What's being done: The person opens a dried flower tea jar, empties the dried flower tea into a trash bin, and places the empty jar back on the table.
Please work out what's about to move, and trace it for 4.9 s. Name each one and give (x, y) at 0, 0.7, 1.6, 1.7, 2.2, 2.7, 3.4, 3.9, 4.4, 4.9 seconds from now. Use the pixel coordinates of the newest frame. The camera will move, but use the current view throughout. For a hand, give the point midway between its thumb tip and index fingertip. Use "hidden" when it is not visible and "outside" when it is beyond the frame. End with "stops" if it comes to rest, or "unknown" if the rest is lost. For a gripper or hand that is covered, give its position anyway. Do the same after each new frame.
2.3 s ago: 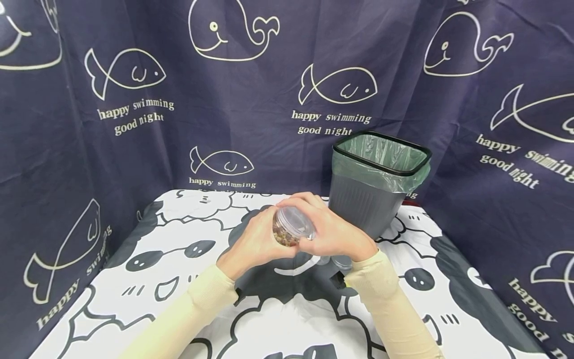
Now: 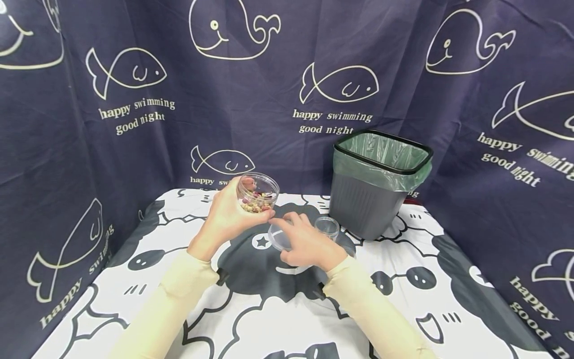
wide clear plastic jar: (257, 193) (260, 196) (261, 197) (261, 197) (263, 198) (264, 200) (264, 199) (264, 199) (276, 190) (299, 171)
round translucent jar lid: (283, 236) (284, 247) (284, 251) (284, 251) (284, 254) stops
left hand: (266, 197) (269, 199) (271, 200) (271, 201) (272, 202) (274, 204) (274, 202) (274, 202) (285, 193) (308, 175)
right hand: (282, 237) (283, 248) (282, 254) (281, 254) (281, 256) (282, 257) (280, 252) (285, 239) (300, 220) (334, 188)

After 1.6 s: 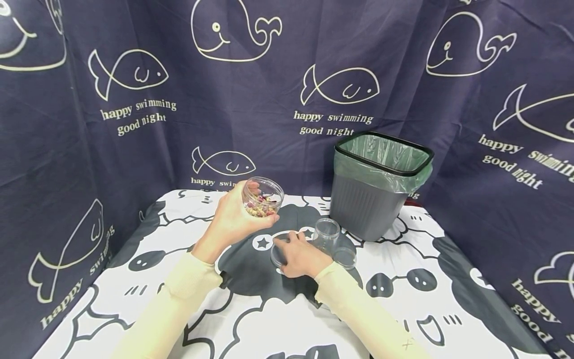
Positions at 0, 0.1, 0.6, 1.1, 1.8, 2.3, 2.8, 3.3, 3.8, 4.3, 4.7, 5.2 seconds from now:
wide clear plastic jar: (262, 198) (262, 198) (264, 199) (265, 201) (264, 200) (264, 200) (276, 191) (300, 172) (333, 153) (359, 141) (371, 135) (376, 131)
left hand: (271, 201) (271, 202) (273, 203) (274, 205) (274, 203) (275, 203) (286, 194) (309, 176) (339, 158) (368, 145) (386, 135) (390, 132)
right hand: (282, 255) (282, 255) (281, 258) (282, 258) (281, 253) (286, 240) (301, 222) (334, 189) (369, 152) (369, 138) (377, 131) (383, 123)

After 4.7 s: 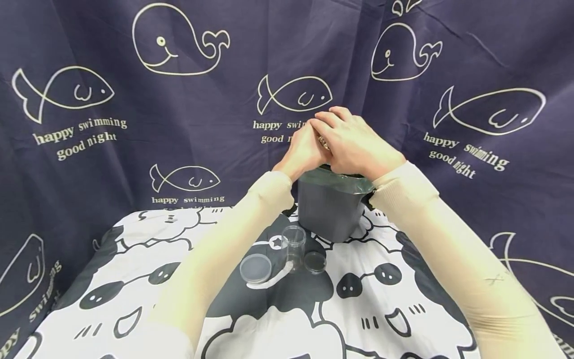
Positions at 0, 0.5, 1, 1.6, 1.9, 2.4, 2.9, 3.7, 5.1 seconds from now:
wide clear plastic jar: (323, 141) (327, 136) (333, 133) (336, 129) (335, 128) (335, 129) (338, 128) (341, 128) (345, 129)
right hand: (326, 137) (332, 129) (342, 126) (345, 129) (346, 131) (348, 131) (350, 135) (354, 135) (356, 135)

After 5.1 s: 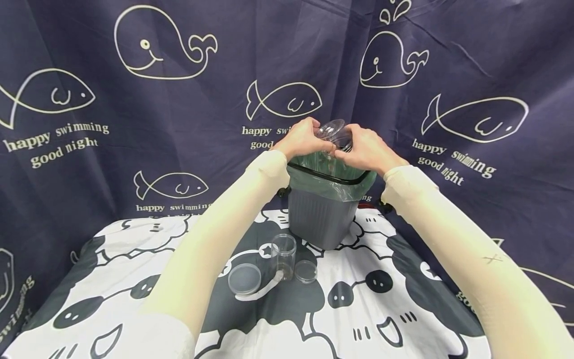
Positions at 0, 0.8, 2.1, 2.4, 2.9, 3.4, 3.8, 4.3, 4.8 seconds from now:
wide clear plastic jar: (335, 135) (338, 132) (333, 132) (328, 132) (321, 133) (315, 134) (311, 137) (299, 135) (276, 133)
left hand: (331, 137) (337, 126) (331, 128) (331, 130) (327, 134) (321, 137) (316, 139) (306, 139) (281, 138)
right hand: (346, 141) (345, 142) (343, 140) (341, 139) (335, 136) (329, 136) (322, 136) (306, 133) (306, 115)

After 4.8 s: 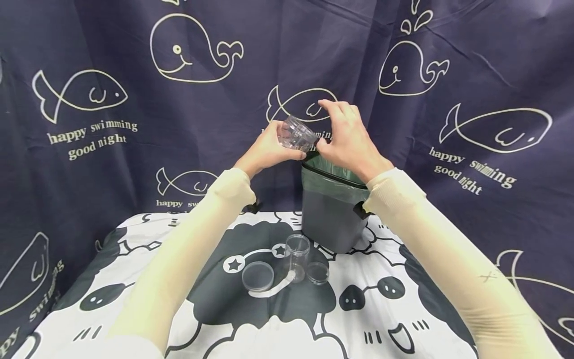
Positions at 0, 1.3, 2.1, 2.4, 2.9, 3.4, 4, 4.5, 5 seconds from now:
wide clear plastic jar: (297, 136) (236, 184) (229, 227) (225, 238) (225, 254) (225, 260) (227, 263) stops
left hand: (301, 141) (243, 186) (236, 230) (232, 240) (230, 258) (228, 267) (228, 267) (228, 271) (229, 272)
right hand: (328, 120) (278, 190) (266, 218) (260, 232) (252, 258) (254, 271) stops

